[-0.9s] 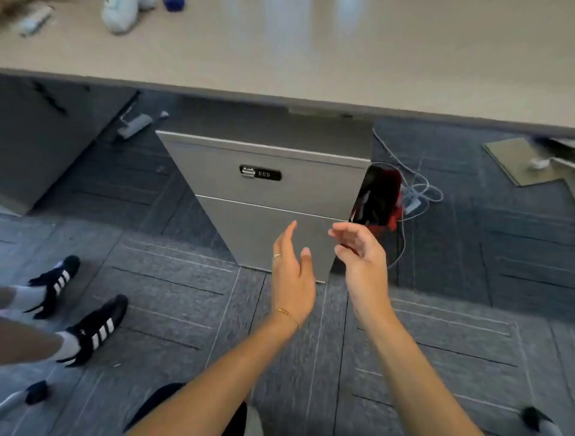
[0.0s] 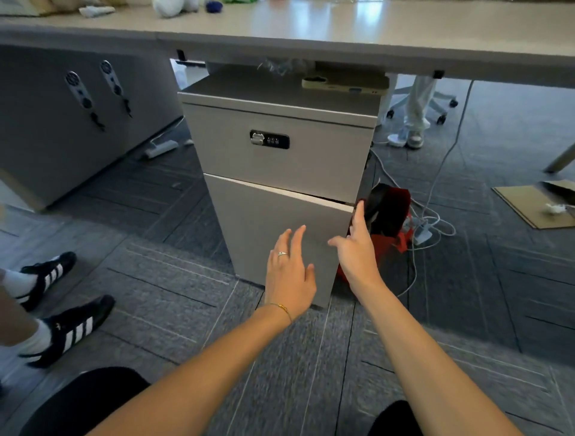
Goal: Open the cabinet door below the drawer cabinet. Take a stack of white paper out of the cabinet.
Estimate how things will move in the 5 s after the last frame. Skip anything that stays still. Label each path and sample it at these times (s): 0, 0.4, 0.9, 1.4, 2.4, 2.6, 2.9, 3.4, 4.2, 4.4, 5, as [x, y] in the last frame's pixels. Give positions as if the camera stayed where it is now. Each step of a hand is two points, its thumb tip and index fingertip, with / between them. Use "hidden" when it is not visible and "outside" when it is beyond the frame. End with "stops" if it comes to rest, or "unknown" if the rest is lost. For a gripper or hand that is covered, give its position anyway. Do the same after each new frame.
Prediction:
beige hinged cabinet door: [274, 238] [262, 258] [222, 263] [178, 262] [169, 259] stops
stack of white paper: hidden hidden [295, 242] [295, 242] [295, 242] [295, 242] [295, 242] [288, 265] [280, 291] [272, 299] [268, 307]
left hand: [311, 264]/[301, 227] [325, 292]/[296, 245] [240, 323]/[212, 276] [133, 327]/[121, 318] [234, 309]/[231, 280] [256, 292]/[258, 266] [267, 291]/[268, 266] [253, 301]/[260, 278] [256, 311]/[260, 299] [244, 321]/[250, 305] [249, 295]/[254, 293]
right hand: [330, 240]/[359, 202] [321, 249]/[313, 260] [224, 290]/[236, 301] [133, 305]/[134, 310] [249, 288]/[248, 280] [278, 283]/[276, 271] [288, 274]/[291, 258] [291, 302]/[287, 280] [314, 305]/[315, 302] [302, 306]/[305, 301] [306, 307]/[308, 290]

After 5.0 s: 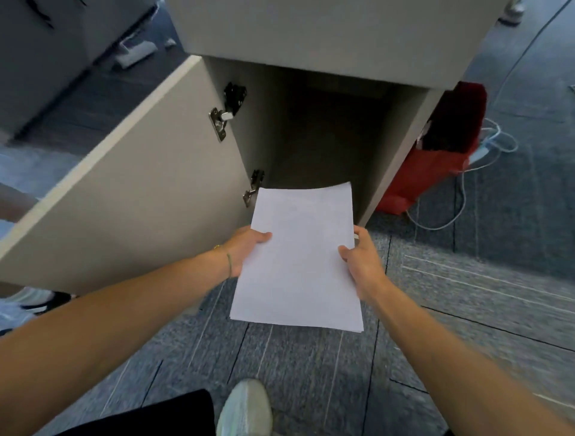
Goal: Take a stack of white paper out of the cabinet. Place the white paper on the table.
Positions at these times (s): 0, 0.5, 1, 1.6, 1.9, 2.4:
stack of white paper: [300, 256] [323, 270] hidden hidden hidden hidden
left hand: [270, 237]/[275, 234] [227, 234]/[240, 216] unknown
right hand: [343, 250]/[344, 229] [439, 271]/[435, 217] unknown

